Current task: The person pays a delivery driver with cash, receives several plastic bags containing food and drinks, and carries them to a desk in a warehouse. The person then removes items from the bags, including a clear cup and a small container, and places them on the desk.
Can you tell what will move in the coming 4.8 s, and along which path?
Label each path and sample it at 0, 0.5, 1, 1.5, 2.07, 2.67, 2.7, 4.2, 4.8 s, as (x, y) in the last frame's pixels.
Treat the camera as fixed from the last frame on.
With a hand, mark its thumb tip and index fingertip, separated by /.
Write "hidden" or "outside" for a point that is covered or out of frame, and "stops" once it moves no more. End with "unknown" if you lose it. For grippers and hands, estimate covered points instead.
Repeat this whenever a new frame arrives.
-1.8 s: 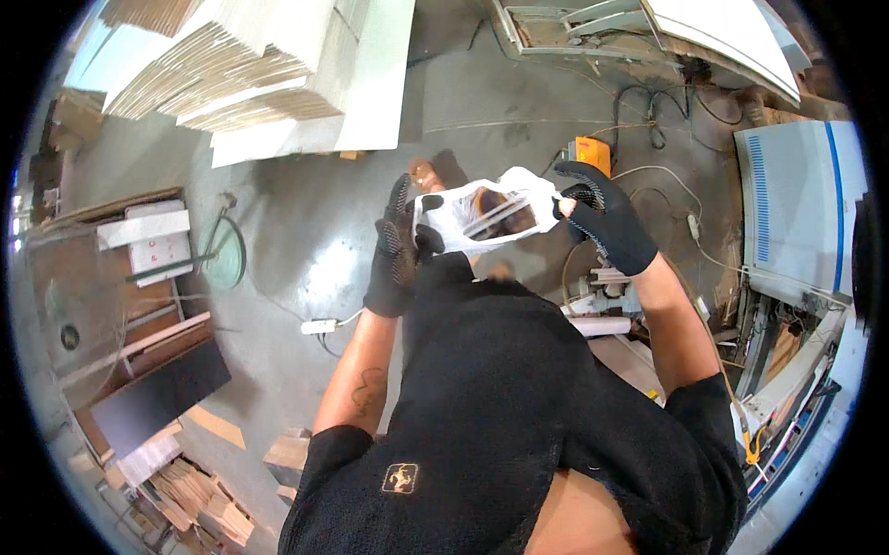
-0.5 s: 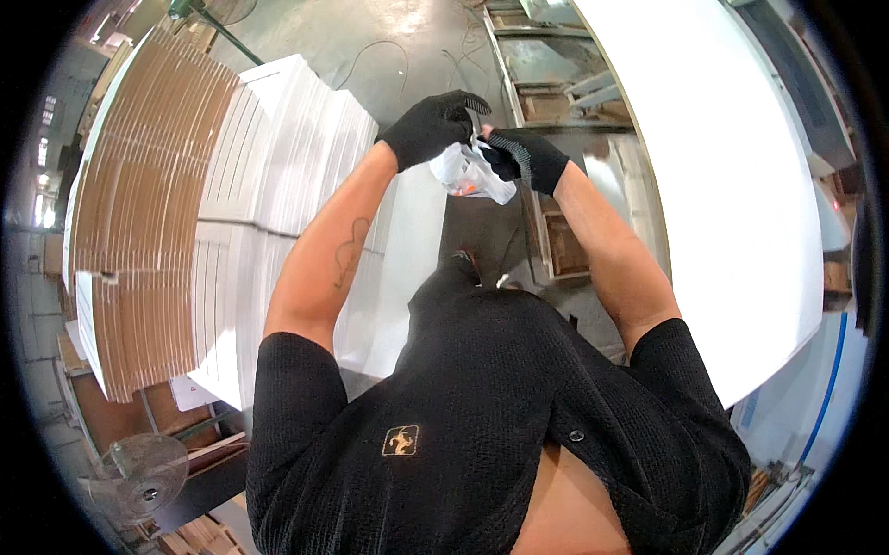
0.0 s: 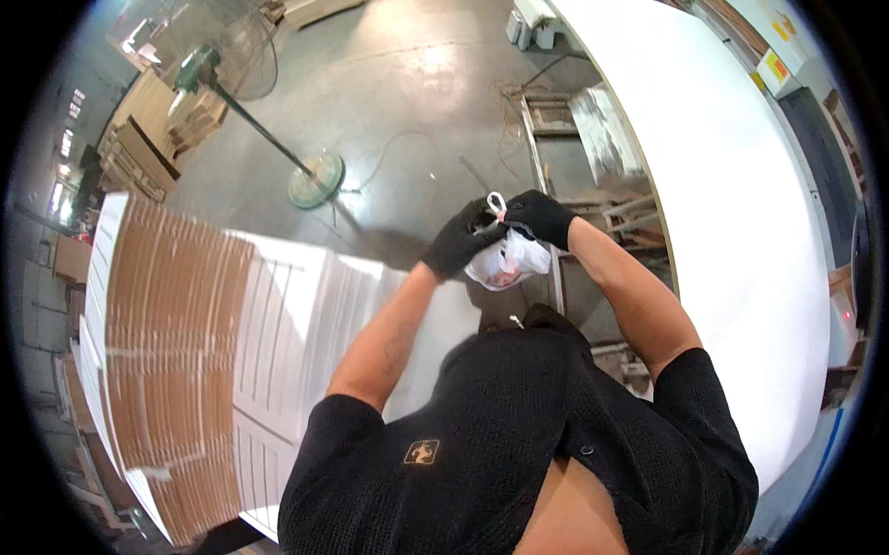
white plastic takeaway bag: (507, 258) (475, 37) outside outside outside outside outside outside outside
left hand: (499, 228)/(496, 200) (466, 72)/(462, 53) (443, 13)/(443, 7) outside outside outside outside outside outside
right hand: (501, 221)/(510, 231) (476, 79)/(483, 82) (448, 17)/(456, 16) outside outside outside outside outside outside

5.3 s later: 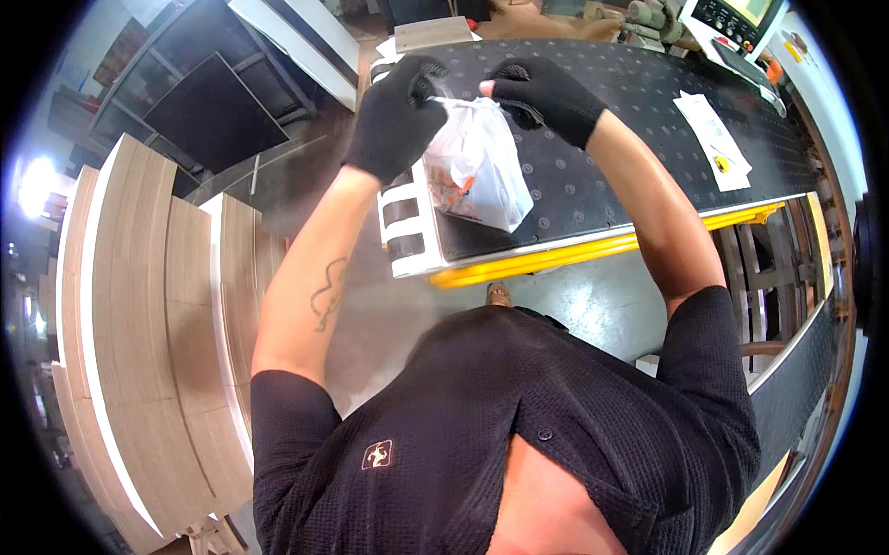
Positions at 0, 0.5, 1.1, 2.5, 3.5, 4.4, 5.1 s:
white plastic takeaway bag: (475, 166) (508, 124) (486, 155) (462, 226) hidden hidden hidden
left hand: (436, 105)/(441, 73) (418, 132)/(419, 109) (419, 181)/(425, 172) (411, 385)/(392, 376) outside outside outside
right hand: (484, 97)/(491, 107) (516, 140)/(513, 137) (504, 213)/(515, 153) (473, 347)/(452, 283) outside outside outside

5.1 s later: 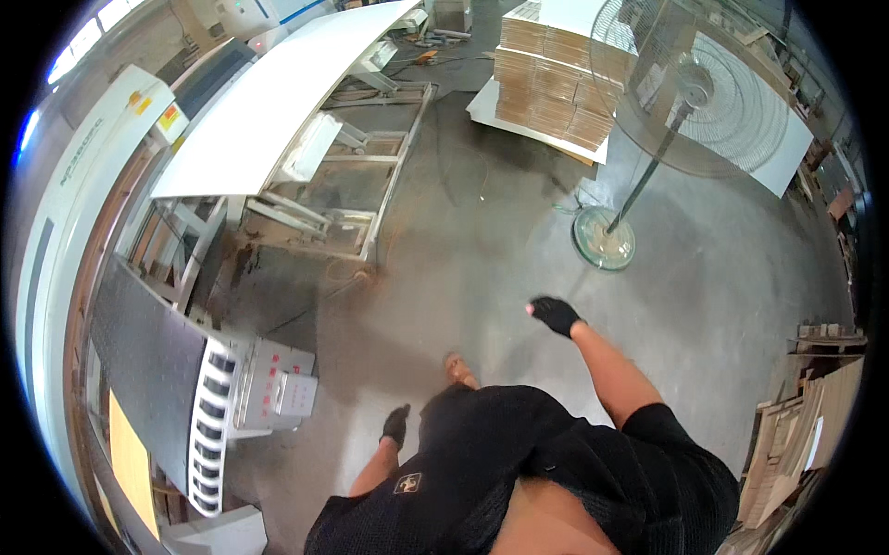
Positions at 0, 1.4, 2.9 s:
left hand: (407, 406)/(408, 404) (426, 50)/(429, 55) (458, 25)/(460, 28)
right hand: (531, 312)/(536, 309) (501, 124)/(504, 131) (501, 43)/(503, 47)

